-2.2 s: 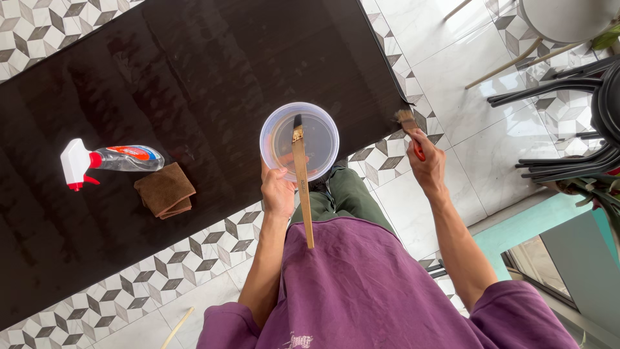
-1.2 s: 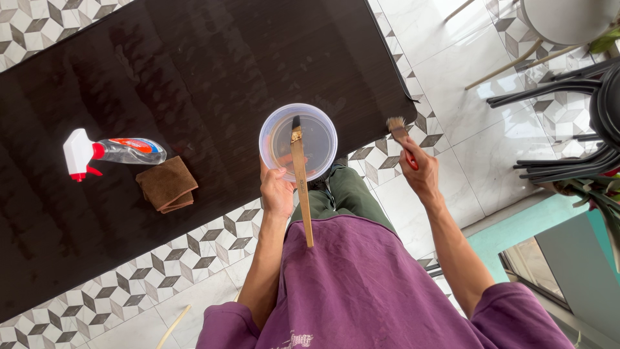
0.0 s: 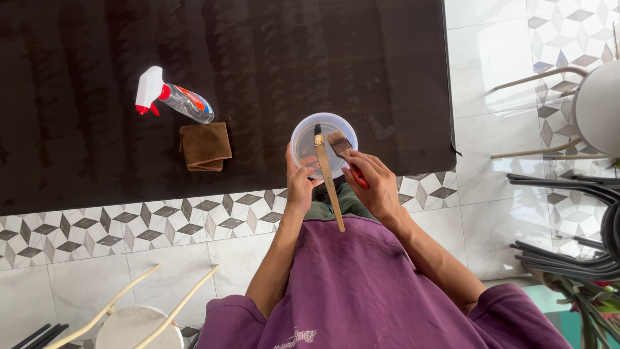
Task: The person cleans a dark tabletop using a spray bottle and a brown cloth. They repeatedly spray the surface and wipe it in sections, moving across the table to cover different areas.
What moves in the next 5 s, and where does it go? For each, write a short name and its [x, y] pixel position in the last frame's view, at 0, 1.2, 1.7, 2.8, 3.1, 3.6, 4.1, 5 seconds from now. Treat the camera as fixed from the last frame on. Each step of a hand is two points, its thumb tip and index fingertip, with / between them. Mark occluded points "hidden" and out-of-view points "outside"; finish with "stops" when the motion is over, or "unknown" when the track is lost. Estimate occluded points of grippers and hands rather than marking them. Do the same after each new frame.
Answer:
clear plastic tub: [324, 145] [356, 122] [358, 135] [337, 157] [329, 153] stops
long wooden brush: [327, 176] [358, 153] [359, 162] [340, 185] [336, 189] stops
red-handled paintbrush: [348, 157] [365, 135] [367, 147] [347, 168] [336, 163] stops
folded brown cloth: [205, 146] [205, 146] [205, 146] [205, 146] [205, 146] [205, 146] [205, 146] [244, 152]
left hand: [309, 169]/[292, 141] [332, 148]/[320, 120] [328, 142]/[327, 130] [307, 153]/[301, 145] [298, 153]/[288, 145] [286, 150]/[279, 136] [249, 162]/[238, 147] [259, 154]/[241, 151]
right hand: [344, 170]/[349, 157] [375, 137]/[370, 127] [374, 147]/[372, 140] [353, 158]/[351, 146] [362, 152]/[375, 139] [331, 144]/[337, 127] [263, 155]/[265, 146] [272, 173]/[266, 149]

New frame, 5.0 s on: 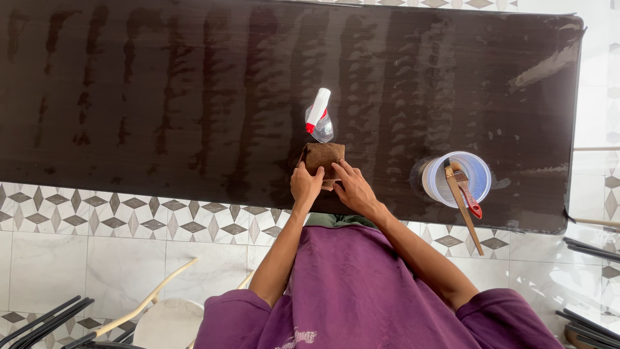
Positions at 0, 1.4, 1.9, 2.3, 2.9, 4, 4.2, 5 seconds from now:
clear spray bottle with white and red trigger: [319, 118] [319, 118] [319, 118] [319, 118] [322, 121] [317, 128] [313, 130] [213, 101]
folded brown cloth: [325, 164] [364, 173] [342, 178] [278, 160] [251, 143] [254, 144] [251, 144] [155, 110]
left hand: [323, 167]/[304, 162] [352, 171]/[342, 156] [336, 170]/[337, 161] [280, 157]/[280, 146] [260, 145]/[263, 135] [263, 145]/[265, 136] [261, 145]/[265, 137] [193, 126]/[193, 115]
right hand: [335, 187]/[334, 163] [370, 174]/[366, 162] [354, 177]/[351, 160] [344, 147]/[357, 122] [345, 139]/[363, 118] [344, 144]/[362, 124] [345, 142]/[363, 124] [285, 119]/[307, 108]

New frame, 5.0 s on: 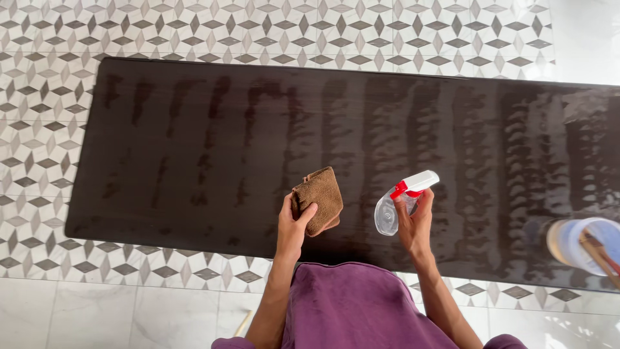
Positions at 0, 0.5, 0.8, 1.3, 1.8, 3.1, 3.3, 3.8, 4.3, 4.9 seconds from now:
clear spray bottle with white and red trigger: [401, 200] [379, 200] [372, 200] [371, 199] [362, 193] [345, 187] [341, 180] [336, 177] [328, 170] [323, 168]
folded brown cloth: [319, 201] [304, 199] [302, 200] [300, 201] [298, 200] [287, 196] [285, 197] [280, 192] [264, 183] [260, 179]
left hand: [314, 204]/[307, 193] [300, 201]/[294, 191] [297, 202]/[291, 191] [292, 202]/[288, 193] [289, 201]/[285, 193] [277, 197]/[278, 192] [273, 197]/[275, 193] [269, 194]/[269, 188] [254, 184]/[253, 179] [248, 180]/[250, 177]
right hand: [397, 196]/[415, 185] [380, 196]/[396, 186] [373, 196]/[389, 186] [372, 195]/[385, 182] [362, 189]/[376, 177] [359, 188]/[360, 177] [355, 184]/[351, 175] [346, 183]/[349, 174] [343, 172]/[346, 169] [334, 173]/[345, 158]

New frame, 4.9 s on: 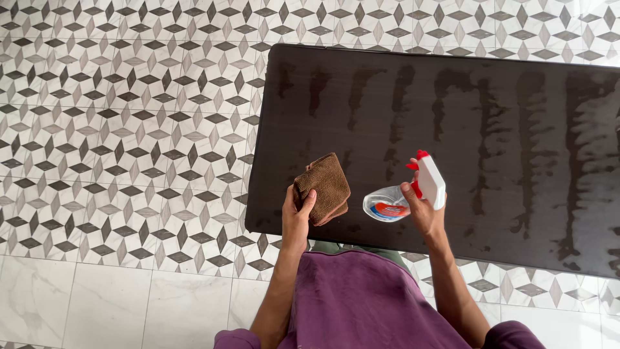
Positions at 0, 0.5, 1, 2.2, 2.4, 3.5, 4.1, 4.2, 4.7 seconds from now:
clear spray bottle with white and red trigger: [407, 195] [394, 195] [390, 187] [394, 197] [396, 197] [398, 204] stops
folded brown cloth: [323, 188] [324, 188] [326, 169] [335, 160] [336, 160] [333, 156] [333, 161] [333, 161] [340, 163]
left hand: [312, 190]/[311, 184] [316, 190]/[312, 183] [310, 172]/[309, 161] [319, 161]/[321, 150] [319, 162]/[322, 151] [314, 157]/[315, 144] [316, 160]/[318, 150] [316, 161]/[319, 151] [322, 161]/[326, 152]
right hand: [402, 184]/[413, 165] [384, 187]/[392, 163] [371, 184]/[378, 158] [378, 185]/[371, 174] [381, 181]/[375, 177] [385, 195]/[374, 184] [382, 187]/[375, 184] [383, 188]/[374, 180] [383, 193]/[374, 179]

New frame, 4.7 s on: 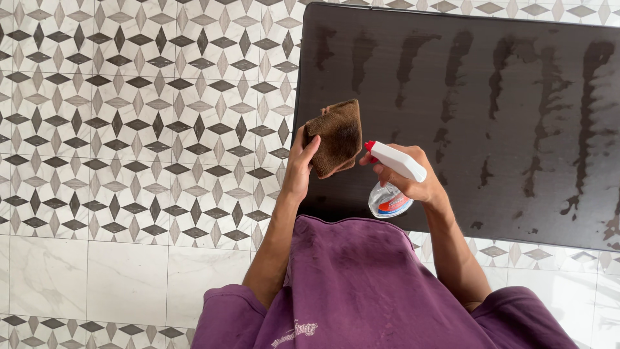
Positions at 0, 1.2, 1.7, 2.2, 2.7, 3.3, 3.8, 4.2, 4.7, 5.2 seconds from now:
clear spray bottle with white and red trigger: [393, 182] [402, 182] [400, 162] [398, 144] [392, 130] [392, 130] [394, 121] [387, 120] [388, 123] [384, 117]
folded brown cloth: [334, 138] [332, 135] [325, 129] [302, 46] [300, 53] [303, 33] [296, 50] [309, 35] [297, 46] [322, 67]
left hand: [315, 137]/[320, 125] [309, 132]/[311, 118] [321, 125]/[313, 122] [314, 71]/[307, 47] [333, 70]/[307, 53] [332, 46]/[313, 15] [317, 57]/[305, 28] [339, 46]/[324, 21] [319, 51]/[306, 23] [348, 80]/[340, 57]
right hand: [380, 171]/[371, 155] [383, 168]/[376, 157] [390, 146]/[386, 127] [396, 131]/[394, 109] [388, 120]/[386, 104] [386, 120]/[387, 103] [380, 122]/[395, 94] [379, 121]/[390, 88] [378, 123]/[387, 94] [375, 117]/[386, 86]

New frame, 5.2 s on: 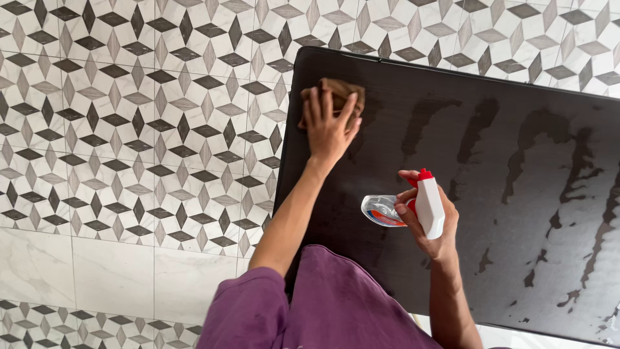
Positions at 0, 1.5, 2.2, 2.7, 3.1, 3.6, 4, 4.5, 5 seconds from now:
clear spray bottle with white and red trigger: [406, 207] [406, 217] [409, 207] [409, 210] [409, 213] [412, 212] stops
folded brown cloth: [333, 103] [332, 99] [330, 109] [302, 131] [333, 142] [313, 125] [325, 152] [322, 131] [324, 163]
left hand: [361, 120]/[355, 94] [357, 115]/[354, 91] [354, 123]/[351, 98] [326, 134]/[316, 112] [358, 153]/[354, 132] [343, 131]/[325, 104] [353, 164]/[339, 137] [349, 140]/[336, 113] [346, 176]/[337, 151]
right hand: [395, 203]/[412, 171] [392, 212]/[404, 180] [395, 207]/[415, 179] [399, 208]/[419, 179] [398, 209]/[416, 181] [404, 208]/[421, 181] [404, 209]/[423, 182] stops

